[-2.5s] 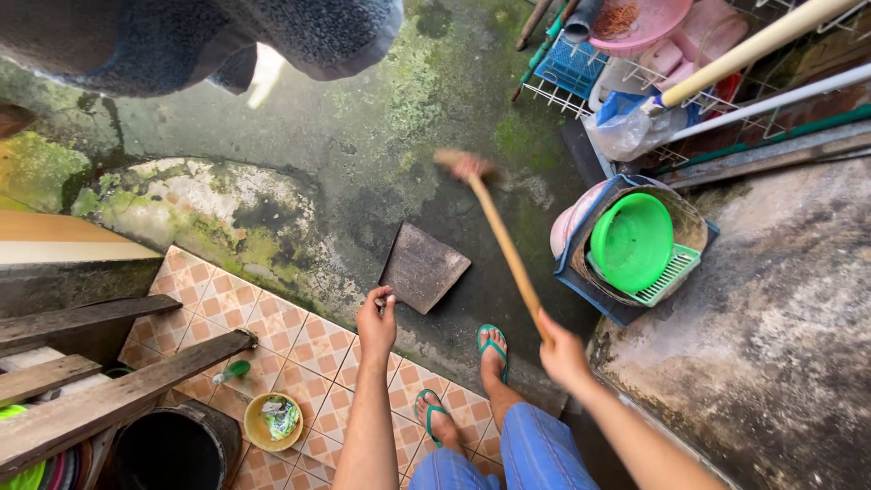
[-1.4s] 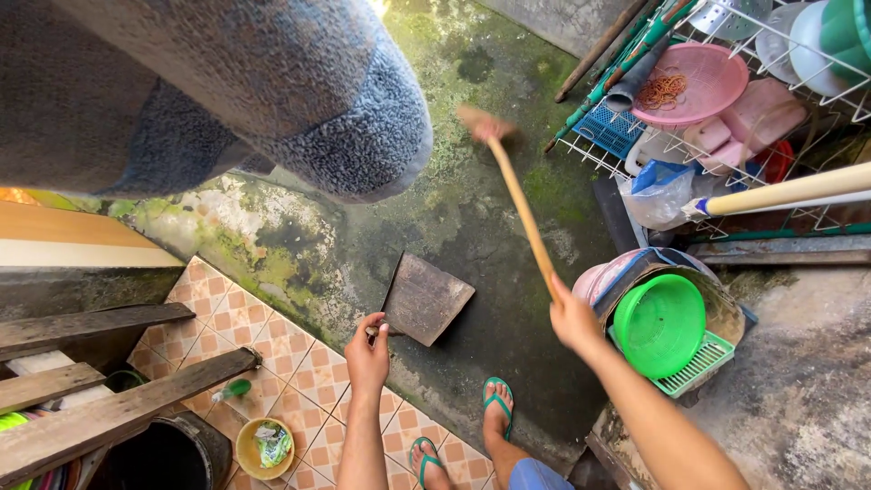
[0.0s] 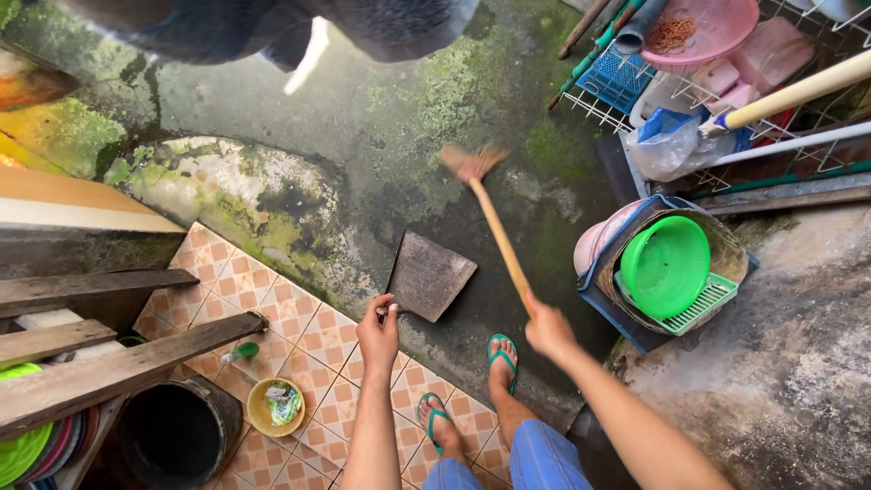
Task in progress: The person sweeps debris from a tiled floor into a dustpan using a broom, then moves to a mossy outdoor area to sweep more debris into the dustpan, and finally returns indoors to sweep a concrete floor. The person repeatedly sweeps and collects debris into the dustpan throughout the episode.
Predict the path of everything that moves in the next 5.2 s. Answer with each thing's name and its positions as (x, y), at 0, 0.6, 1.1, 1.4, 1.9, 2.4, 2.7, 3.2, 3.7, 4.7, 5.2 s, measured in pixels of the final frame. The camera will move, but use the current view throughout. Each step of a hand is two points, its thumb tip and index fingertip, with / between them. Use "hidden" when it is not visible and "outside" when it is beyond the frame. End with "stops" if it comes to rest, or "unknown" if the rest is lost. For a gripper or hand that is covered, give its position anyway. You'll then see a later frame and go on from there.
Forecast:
wooden-handled broom: (498, 231) (534, 235) (501, 300) (531, 297) (530, 332) (476, 360) (553, 358) (528, 384) (477, 394) (544, 410) (492, 405)
dark square dustpan with upright handle: (430, 275) (409, 293) (400, 308) (398, 325) (403, 326) (413, 329) (420, 335) (429, 337) (436, 343) (438, 355) (426, 355)
left hand: (394, 306)/(391, 297) (374, 323)/(372, 314) (360, 334)/(361, 326) (362, 337)/(362, 330) (362, 341)/(366, 335) (369, 340)/(372, 334) (375, 343)/(378, 339) (382, 343)/(385, 338) (394, 341)/(396, 337) (397, 353)/(397, 349) (393, 352)/(393, 346)
right hand: (535, 324)/(526, 295) (556, 325)/(556, 299) (551, 433)/(547, 396) (532, 388)/(538, 361) (540, 457)/(546, 422) outside/(509, 464) (551, 475)/(561, 439) outside/(552, 489) outside/(499, 483) outside outside/(476, 476)

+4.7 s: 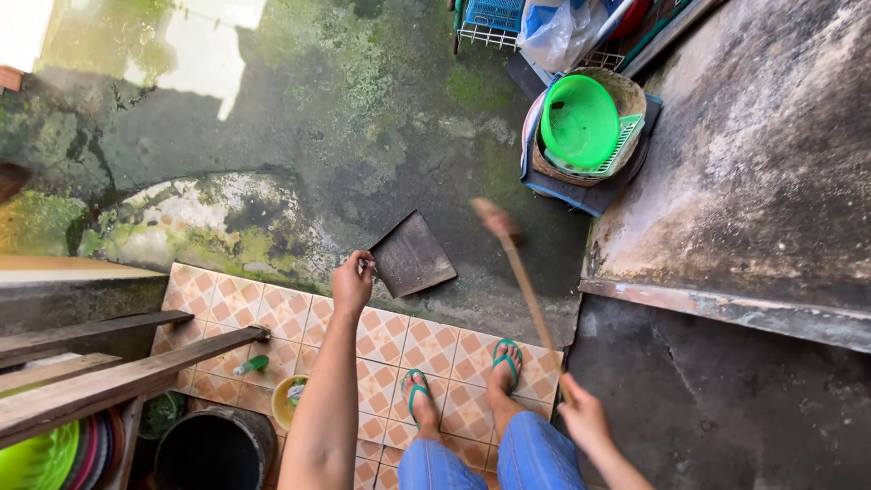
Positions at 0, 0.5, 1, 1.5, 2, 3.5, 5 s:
wooden-handled broom: (524, 283) (480, 300) (544, 328) (448, 327) (481, 344) (485, 356) (475, 255)
dark square dustpan with upright handle: (410, 256) (398, 258) (389, 260) (394, 266) (396, 272) (369, 276) (349, 274)
left hand: (372, 266)/(371, 261) (368, 265)/(367, 260) (358, 262)/(359, 260) (358, 263)/(359, 261) (360, 273)/(362, 270) (324, 266)/(326, 266) (304, 275)/(301, 270)
right hand: (561, 405)/(565, 371) (480, 391)/(487, 366) (519, 412)/(538, 390) (453, 459)/(469, 426) (462, 429)/(474, 413) (449, 439)/(458, 416) (456, 329)/(471, 304)

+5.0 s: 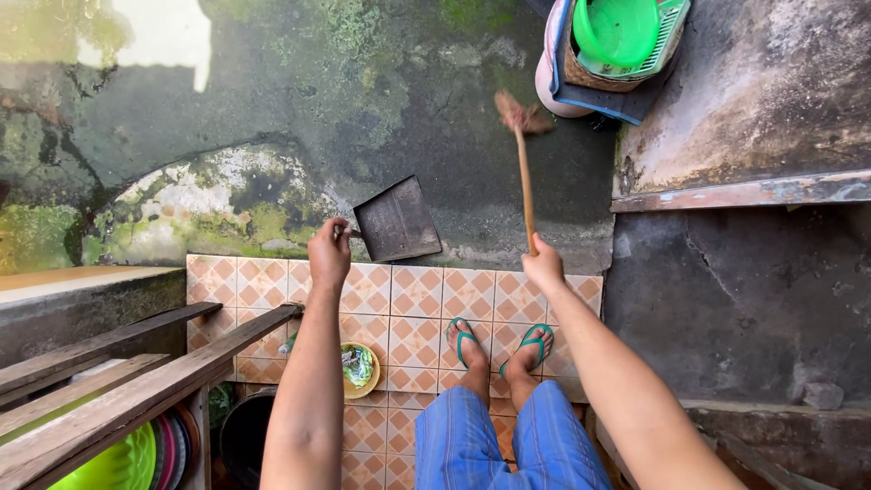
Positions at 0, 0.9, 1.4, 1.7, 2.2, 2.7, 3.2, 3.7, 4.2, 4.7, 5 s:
wooden-handled broom: (525, 180) (476, 169) (490, 131) (459, 190) (451, 71) (446, 193) (410, 73) (438, 164) (462, 132) (341, 122) (268, 101)
dark square dustpan with upright handle: (396, 222) (396, 222) (396, 218) (396, 223) (398, 208) (407, 205) (393, 190) (375, 190) (384, 200) (327, 221) (284, 219)
left hand: (350, 230)/(346, 225) (360, 237)/(352, 233) (365, 240)/(358, 236) (369, 236)/(361, 235) (371, 231)/(363, 232) (376, 222)/(369, 225) (365, 217)/(359, 220) (350, 212)/(348, 217) (343, 225)/(340, 225) (290, 237)/(287, 237) (260, 239)/(258, 243)
right hand: (518, 260)/(527, 233) (487, 254)/(485, 231) (512, 208)/(513, 182) (512, 262)/(501, 244) (494, 135)/(488, 113) (538, 205)/(512, 199) (452, 129)/(445, 109) (540, 215)/(520, 192) (542, 201)/(533, 175) (415, 169)/(406, 145) (335, 151)/(329, 127)

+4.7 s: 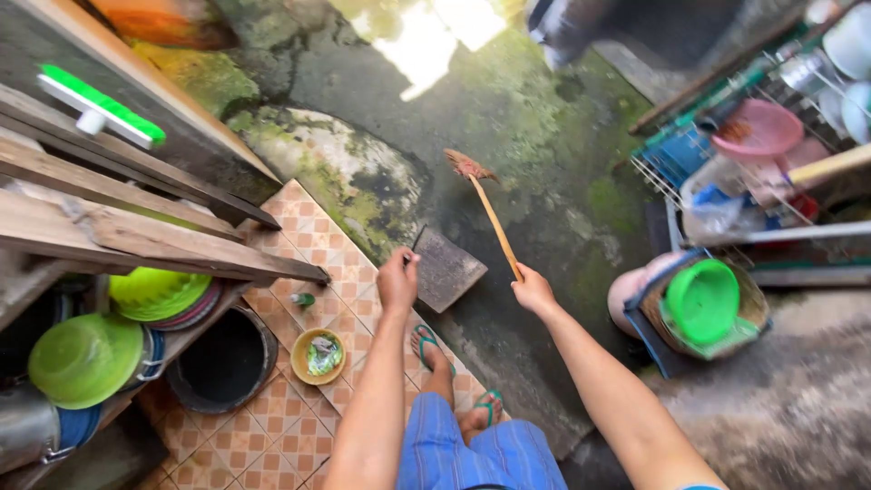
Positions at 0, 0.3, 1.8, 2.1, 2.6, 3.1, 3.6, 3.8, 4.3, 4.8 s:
wooden-handled broom: (493, 218) (464, 171) (416, 169) (387, 77) (404, 174) (344, 118) (346, 150) (310, 150) (367, 153) (365, 173)
dark square dustpan with upright handle: (444, 269) (417, 243) (359, 168) (353, 166) (351, 177) (345, 175) (343, 176) (344, 180) stops
left hand: (416, 258)/(413, 257) (393, 241)/(389, 242) (348, 186)/(337, 179) (340, 191)/(330, 185) (344, 197)/(337, 195) (347, 199)/(340, 199) (350, 197)/(343, 199) stops
right hand: (511, 282)/(516, 263) (475, 230)/(482, 212) (477, 187)/(466, 179) (431, 113)/(422, 102) (472, 177)/(458, 173) (391, 144)/(383, 136) (418, 154)/(407, 155) (371, 159)/(356, 158) (431, 143)/(422, 148) (427, 163)/(421, 167)

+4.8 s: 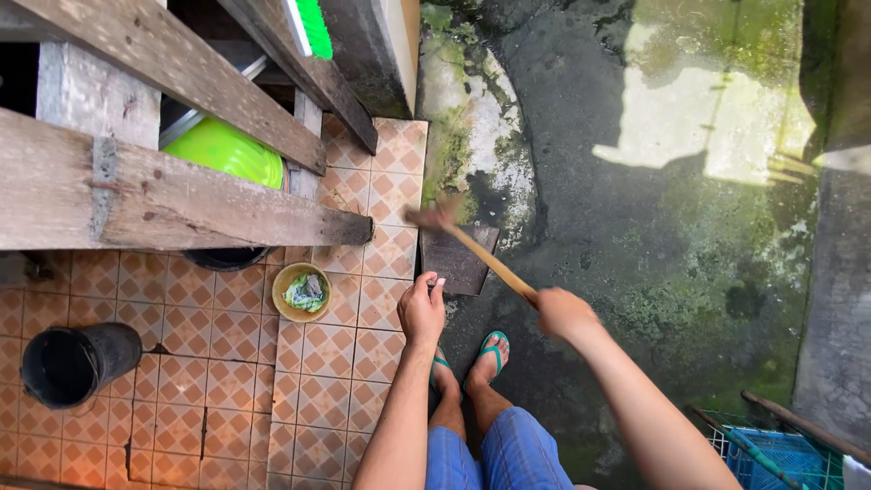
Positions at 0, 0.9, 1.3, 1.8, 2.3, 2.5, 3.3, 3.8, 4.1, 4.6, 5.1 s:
wooden-handled broom: (483, 255) (546, 225) (607, 228) (537, 268) (666, 244) (615, 254) (593, 150) (556, 214) (564, 171) (519, 268) (534, 236)
dark square dustpan with upright handle: (456, 259) (466, 221) (463, 213) (461, 216) (462, 215) (463, 216) stops
left hand: (442, 281)/(434, 276) (452, 222)/(450, 217) (448, 214)/(447, 206) (449, 223)/(444, 207) (453, 222)/(450, 213) (455, 220)/(452, 213) (459, 229)/(453, 222) (454, 231)/(449, 226) (450, 235)/(447, 227) (449, 238)/(447, 236) (441, 257)/(422, 234)
right hand: (547, 322)/(538, 308) (546, 306)/(551, 286) (609, 337)/(619, 311) (549, 355)/(552, 330) (628, 318)/(646, 299) (593, 331)/(602, 312) (577, 216)/(590, 199) (587, 310)/(584, 284) (556, 242)/(561, 225) (558, 375)/(554, 342) (543, 326)/(551, 303)

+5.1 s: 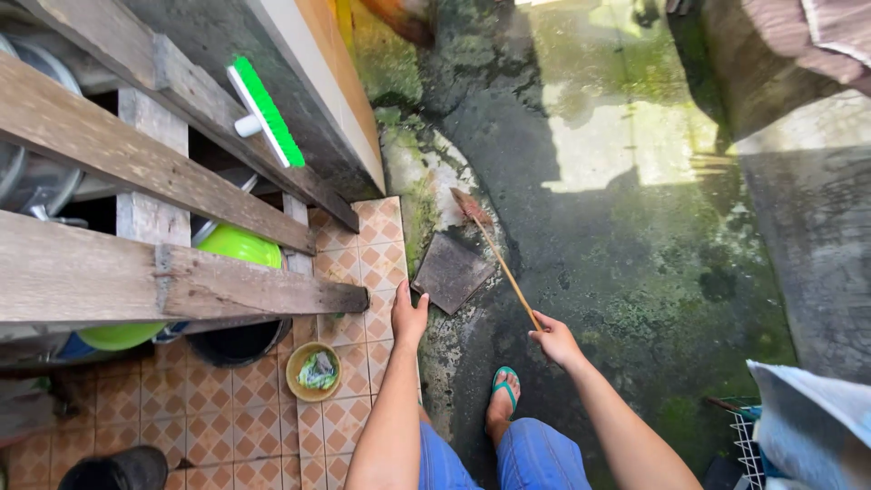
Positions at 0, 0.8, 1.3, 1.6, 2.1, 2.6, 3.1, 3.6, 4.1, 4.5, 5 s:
wooden-handled broom: (501, 261) (464, 281) (479, 262) (525, 224) (677, 226) (635, 264) (511, 229) (512, 167) (491, 183) (497, 208) (530, 222)
left hand: (426, 295)/(407, 280) (394, 300)/(379, 270) (402, 289)/(387, 257) (429, 254)/(414, 223) (493, 214)/(478, 188) (455, 232)/(439, 210) (416, 249)/(401, 232) (414, 297)/(405, 270) (443, 287)/(436, 272) (438, 282)/(432, 278) (440, 277)/(435, 276)
right hand: (528, 335)/(531, 315) (474, 338)/(488, 321) (488, 312)/(503, 297) (523, 272)/(538, 260) (657, 265)/(666, 260) (613, 296)/(610, 300) (517, 294)/(526, 280) (521, 230)/(523, 215) (521, 257)/(522, 239) (525, 278)/(524, 262) (573, 294)/(569, 275)

